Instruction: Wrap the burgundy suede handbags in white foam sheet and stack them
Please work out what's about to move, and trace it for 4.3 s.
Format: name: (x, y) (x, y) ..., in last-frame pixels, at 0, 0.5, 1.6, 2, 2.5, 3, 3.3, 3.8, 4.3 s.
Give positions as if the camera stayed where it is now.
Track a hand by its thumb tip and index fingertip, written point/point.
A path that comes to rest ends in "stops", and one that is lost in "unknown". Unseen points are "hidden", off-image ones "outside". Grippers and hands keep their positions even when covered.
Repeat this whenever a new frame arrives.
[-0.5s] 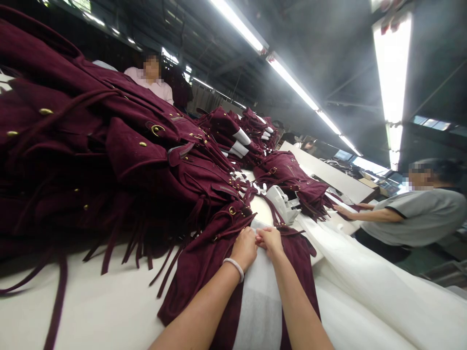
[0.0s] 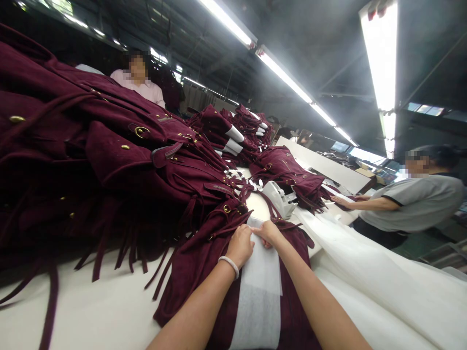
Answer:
burgundy suede handbag with white foam band: (247, 282) (246, 275) (256, 284) (253, 273) (257, 276) (256, 273) (264, 282) (263, 283) (260, 281)
left hand: (250, 243)/(253, 238) (250, 244)/(252, 238) (250, 280)/(256, 259) (258, 341)/(263, 298) (240, 347)/(257, 317) outside/(276, 335) (213, 301)/(198, 273) (199, 274)/(200, 272) (207, 271)/(193, 282)
right hand: (248, 229)/(258, 235) (263, 236)/(259, 232) (260, 219)/(258, 210) (250, 213)/(251, 217) (260, 210)/(257, 214) (318, 292)/(307, 285) (308, 307)/(305, 298) (318, 289)/(314, 291) (298, 286)/(291, 280)

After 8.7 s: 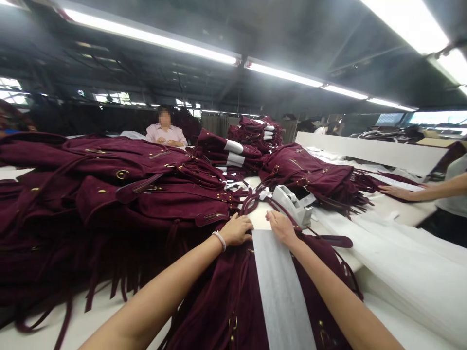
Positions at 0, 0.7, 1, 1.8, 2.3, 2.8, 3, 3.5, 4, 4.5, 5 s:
burgundy suede handbag with white foam band: (270, 292) (271, 291) (276, 299) (270, 306) (274, 312) (272, 320) (274, 313) (275, 316) (262, 320) (260, 325) (264, 306)
left hand: (252, 239)/(255, 233) (249, 227)/(253, 225) (264, 263)/(271, 243) (219, 287)/(221, 254) (201, 338)/(204, 305) (216, 339)/(206, 281) (229, 306)/(221, 266) (206, 286)/(203, 293) outside outside outside
right hand: (269, 212)/(266, 220) (256, 245)/(259, 232) (258, 248)/(257, 232) (253, 251)/(255, 235) (221, 232)/(230, 240) (230, 231)/(232, 228) (227, 225)/(230, 215) (211, 241)/(216, 231) (208, 246)/(216, 239) (209, 242)/(219, 234) (204, 241)/(213, 240)

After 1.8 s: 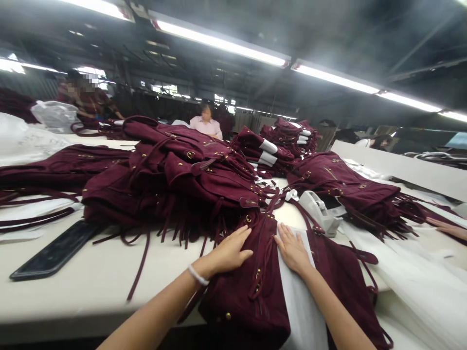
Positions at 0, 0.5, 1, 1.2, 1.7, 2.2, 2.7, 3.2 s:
left hand: (251, 255)/(252, 233) (237, 282)/(239, 264) (248, 286)/(242, 247) (259, 269)/(253, 241) (240, 251)/(237, 256) (230, 278)/(224, 282) (204, 295)/(202, 312) (230, 299)/(240, 304)
right hand: (276, 239)/(278, 227) (253, 216)/(258, 225) (259, 217)/(262, 215) (258, 212)/(261, 204) (243, 221)/(247, 215) (239, 225)/(246, 221) (240, 222)/(248, 218) (236, 221)/(243, 221)

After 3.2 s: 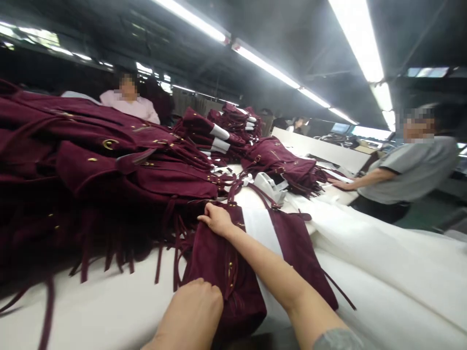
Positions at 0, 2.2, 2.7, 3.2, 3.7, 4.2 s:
burgundy suede handbag with white foam band: (255, 258) (254, 227) (255, 225) (260, 239) (258, 246) (259, 250)
right hand: (198, 217)/(206, 216) (294, 218)/(298, 228) (303, 227)/(296, 227) (296, 215)/(293, 211) (312, 232)/(315, 236) (311, 248)/(298, 249)

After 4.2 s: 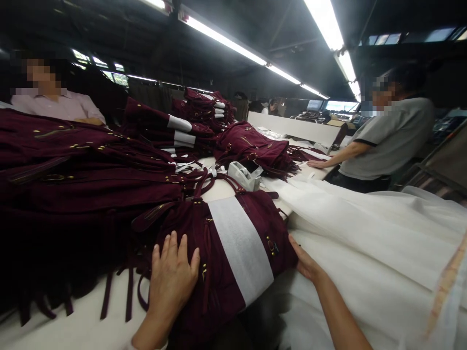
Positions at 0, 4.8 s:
burgundy suede handbag with white foam band: (233, 248) (151, 68)
left hand: (195, 252)/(183, 236) (81, 17)/(68, 24)
right hand: (289, 235)/(277, 237) (197, 61)/(200, 66)

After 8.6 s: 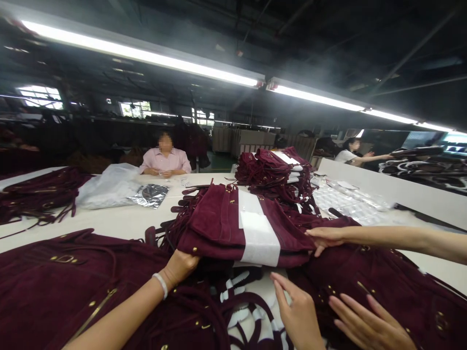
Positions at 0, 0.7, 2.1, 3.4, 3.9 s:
left hand: (196, 252)/(202, 255) (194, 252)/(199, 255) (193, 250)/(199, 254) (228, 222)/(236, 225) (240, 223)/(241, 225)
right hand: (282, 284)/(275, 274) (236, 237)/(238, 227) (254, 219)/(257, 220) (254, 220)/(256, 223) (254, 226)/(256, 226)

